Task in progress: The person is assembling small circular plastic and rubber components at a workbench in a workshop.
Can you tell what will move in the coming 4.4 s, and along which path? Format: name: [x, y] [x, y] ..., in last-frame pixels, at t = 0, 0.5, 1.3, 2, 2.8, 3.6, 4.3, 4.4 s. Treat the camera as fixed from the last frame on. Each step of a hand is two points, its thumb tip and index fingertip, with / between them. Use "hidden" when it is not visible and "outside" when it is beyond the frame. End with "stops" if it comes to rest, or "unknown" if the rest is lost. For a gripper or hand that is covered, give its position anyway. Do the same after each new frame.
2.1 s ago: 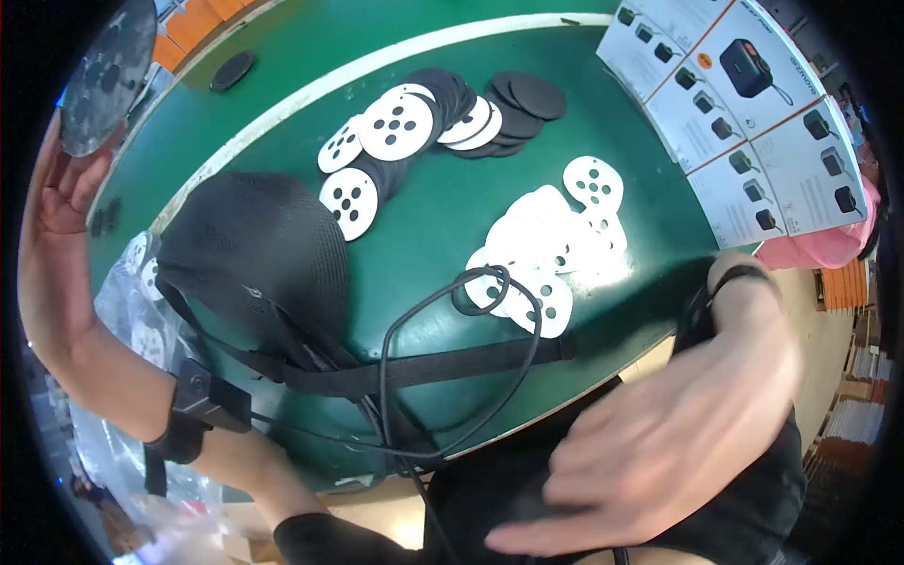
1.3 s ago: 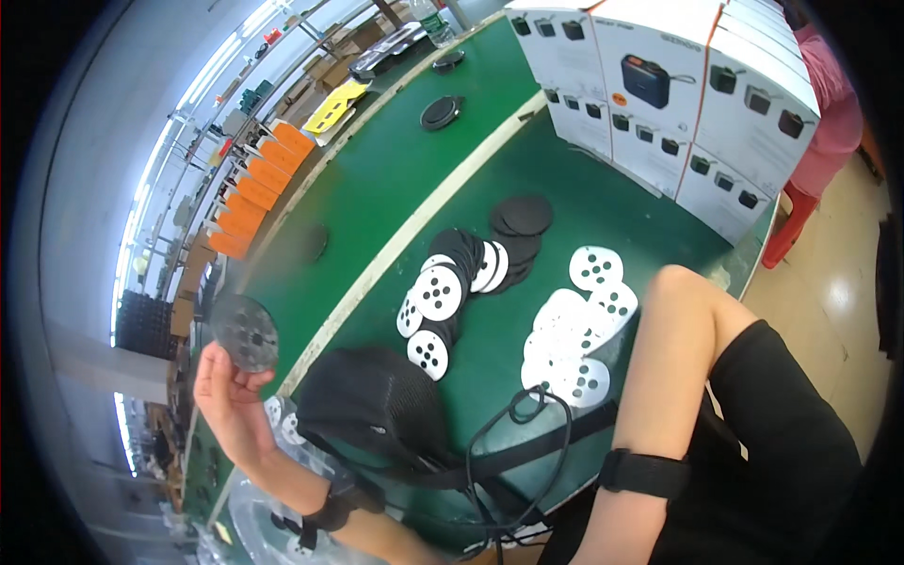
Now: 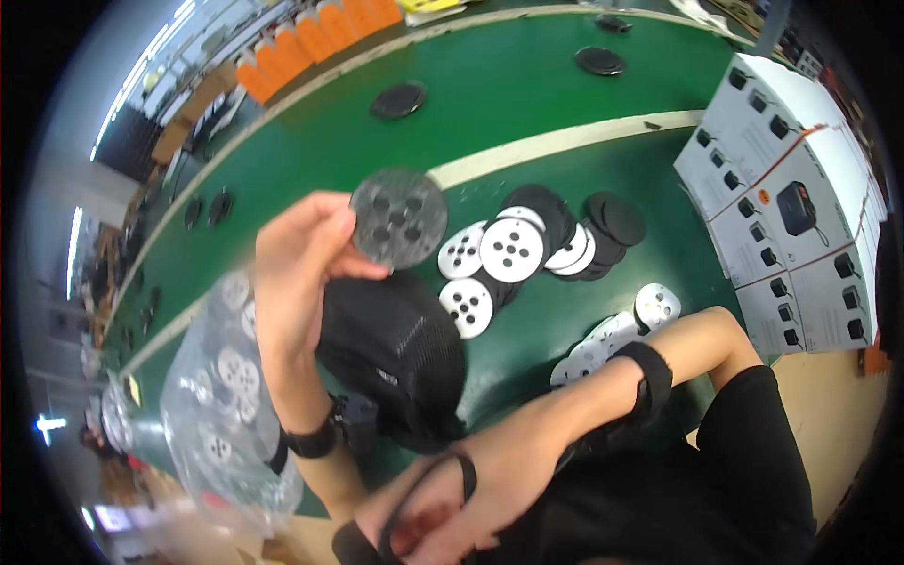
black round rubber pad: [398, 219] [385, 223] [303, 228] [297, 230] [275, 225] [297, 226] [273, 225] [274, 225]
left hand: [345, 211]/[364, 211] [331, 212]/[356, 212] [251, 229]/[271, 226] [250, 227]/[267, 224] [241, 231]/[243, 225] [260, 220]/[273, 223] [238, 219]/[250, 211] [239, 220]/[250, 212]
right hand: outside [624, 490]/[543, 530] [620, 543]/[568, 540] outside outside/[404, 556] outside [321, 563]/[311, 559] [322, 563]/[312, 559]

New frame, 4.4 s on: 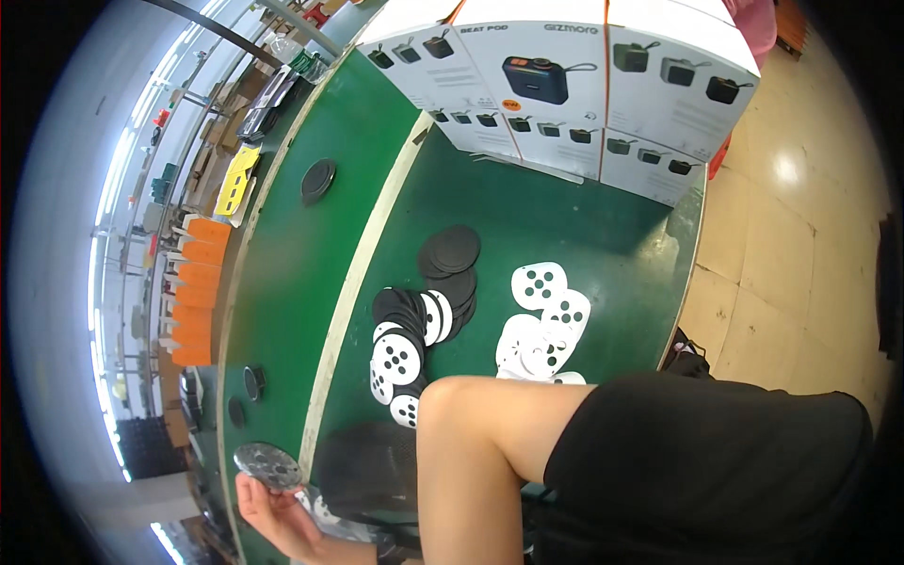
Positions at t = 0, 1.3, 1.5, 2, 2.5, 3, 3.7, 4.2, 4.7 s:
black round rubber pad: [267, 465] [309, 451] [303, 442] [327, 460] [360, 505] [289, 408] [343, 522] [347, 470] [351, 416]
left hand: [248, 478]/[250, 468] [280, 471]/[288, 456] [276, 464]/[281, 450] [279, 475]/[291, 461] [321, 497]/[316, 442] [340, 462]/[299, 420] [341, 497]/[297, 512] [332, 471]/[309, 468] [352, 447]/[329, 444]
right hand: outside outside [337, 472]/[336, 478] [325, 430]/[349, 452] [364, 482]/[364, 469] [310, 396]/[298, 381] [357, 482]/[350, 488] [317, 386]/[265, 358] [379, 383]/[355, 379]

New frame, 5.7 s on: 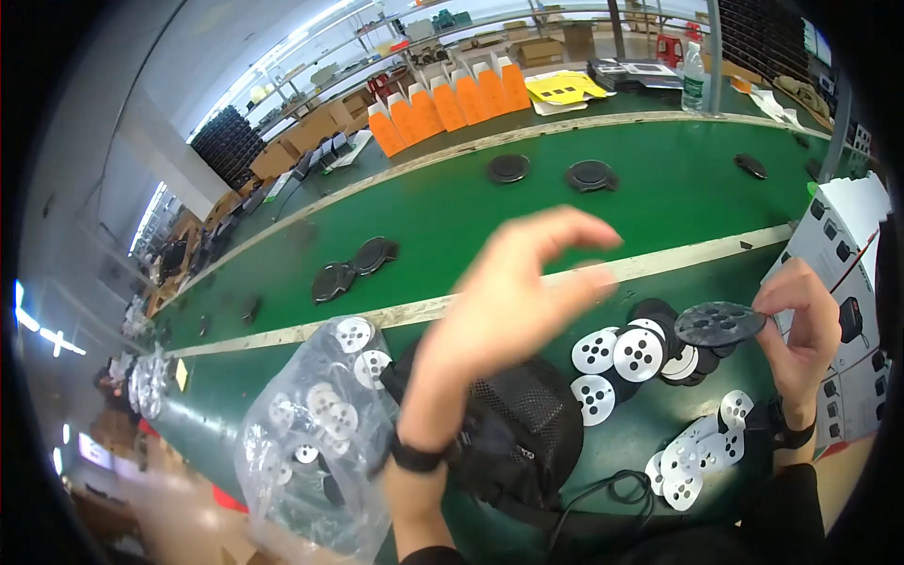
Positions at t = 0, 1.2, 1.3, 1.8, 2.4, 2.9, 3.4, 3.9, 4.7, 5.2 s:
black round rubber pad: [719, 323] [745, 275] [757, 264] [794, 346] [679, 444] hidden hidden hidden hidden hidden
smoky round plastic cover: hidden [358, 231] [385, 192] [623, 310] [677, 340] [712, 442] [701, 451] [690, 444] [709, 460] [719, 452]
left hand: [604, 282]/[611, 244] [350, 233]/[341, 233] [372, 205]/[366, 191] [572, 327]/[552, 261] [621, 385]/[604, 312] [587, 468]/[619, 397] [564, 488]/[581, 453] [525, 465]/[621, 403] [486, 492]/[628, 424] [509, 506]/[663, 420]
right hand: [755, 324]/[766, 309] [771, 271]/[781, 262] [778, 272]/[790, 264] [819, 332]/[815, 303] [717, 425]/[726, 410] [734, 439]/[754, 453] [721, 448]/[751, 453] [738, 456]/[763, 466] [740, 468]/[747, 468] [750, 454]/[753, 452]

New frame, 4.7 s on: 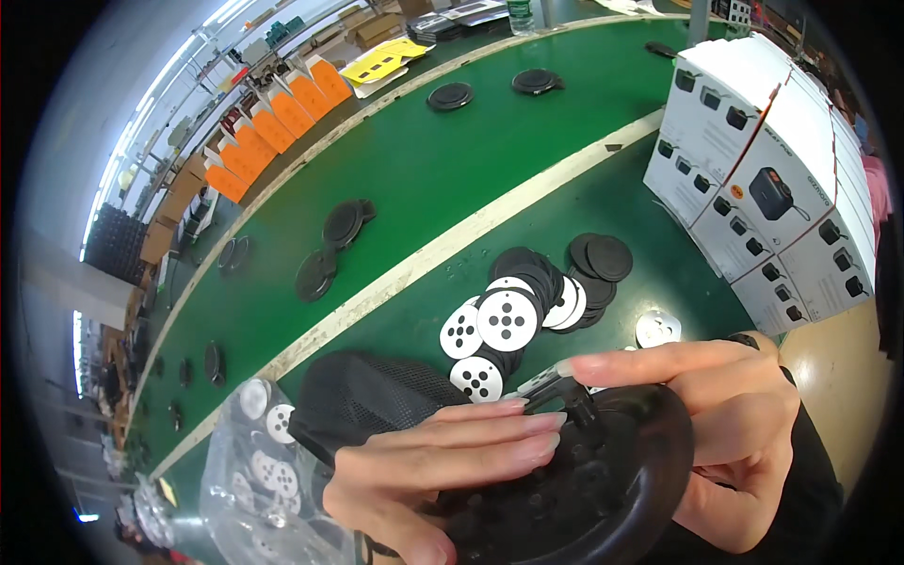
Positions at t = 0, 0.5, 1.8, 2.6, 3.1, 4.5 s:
black round rubber pad: hidden hidden [542, 435] [524, 411] [571, 381] [549, 486]
smoky round plastic cover: [572, 477] [571, 478] [530, 398] [518, 380] [578, 350] [533, 465]
left hand: [298, 558]/[467, 441] outside/[477, 450] [493, 458]/[450, 394] [461, 446]/[408, 372] [444, 450]/[395, 371] [497, 439]/[402, 389]
right hand: [639, 463]/[645, 467] [645, 449]/[642, 455] [595, 444]/[646, 422] [582, 401]/[617, 405] [570, 371]/[594, 369] [614, 417]/[620, 404]

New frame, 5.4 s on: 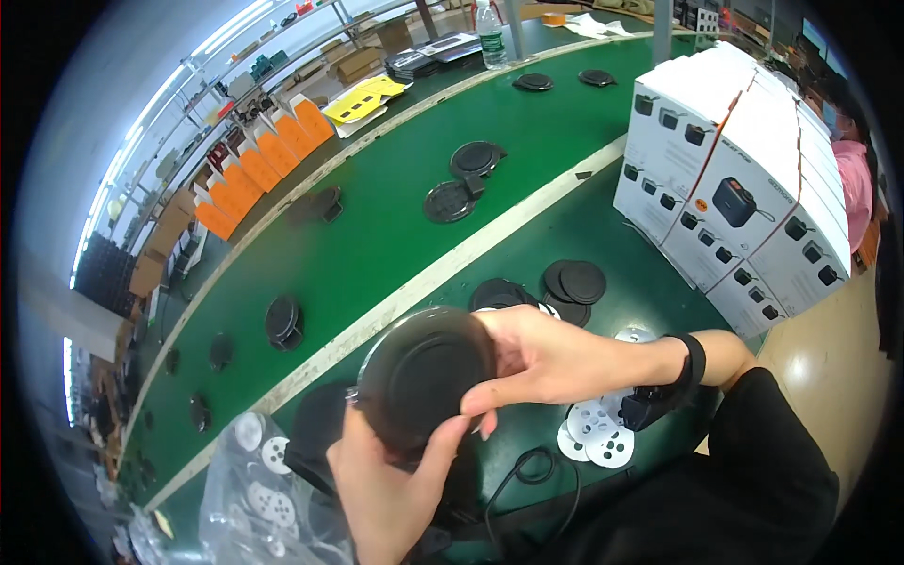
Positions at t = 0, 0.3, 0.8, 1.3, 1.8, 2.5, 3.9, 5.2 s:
black round rubber pad: [435, 384] [366, 286] [499, 141] stops
smoky round plastic cover: [427, 379] [367, 289] [498, 144] stops
black round rubber pad: [582, 281] [583, 283] [585, 285] [591, 288] [463, 421] [484, 411] [493, 426] [528, 372]
white perforated backing paper: hidden hidden hidden hidden [471, 392] [491, 382] [500, 401] [645, 371]
left hand: [449, 416]/[405, 386] [338, 401]/[308, 380] [389, 428]/[352, 388] [465, 433]/[440, 392] [470, 443]/[443, 366] [486, 459]/[433, 370] [488, 468]/[445, 379] [454, 373]/[469, 387]
right hand: [464, 408]/[434, 377] [386, 298]/[385, 297] [585, 281]/[568, 242] [591, 286]/[605, 265] [495, 466]/[501, 446] [507, 473]/[512, 463] [515, 483]/[521, 481] [604, 406]/[600, 397]

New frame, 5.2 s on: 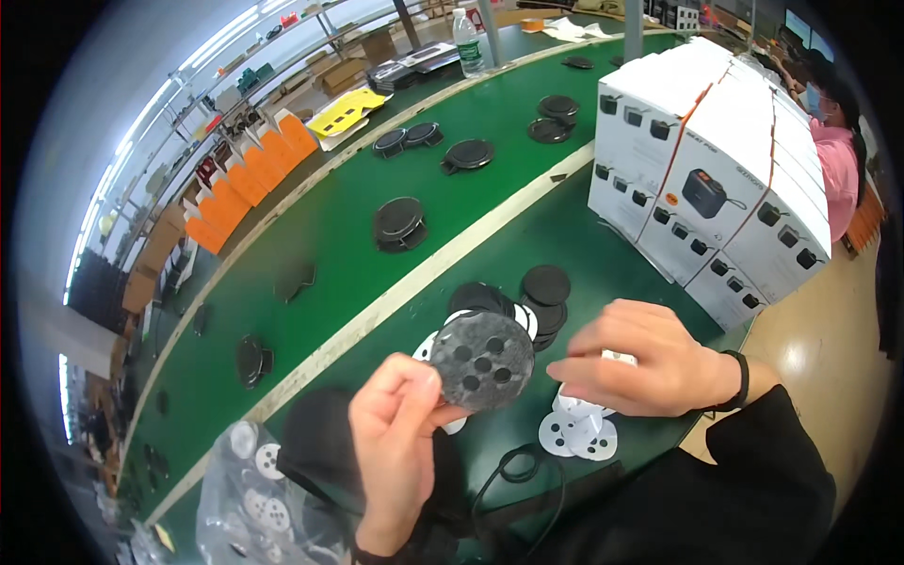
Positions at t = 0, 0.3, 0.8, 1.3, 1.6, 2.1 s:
black round rubber pad: [482, 362] [538, 275] [628, 237] [617, 239] [605, 243] [637, 227]
smoky round plastic cover: [398, 219] [398, 219] [398, 219] [423, 195] [373, 206] [468, 218]
left hand: [425, 370]/[440, 383] [495, 256]/[533, 260] [455, 169]/[435, 171] [407, 192]/[395, 187] [349, 213]/[344, 216] [431, 231]/[427, 238]
right hand: [578, 399]/[571, 390] [628, 317]/[632, 294] [658, 249]/[674, 233] [643, 243]/[658, 233] [633, 243]/[643, 235] [658, 223]/[666, 219]

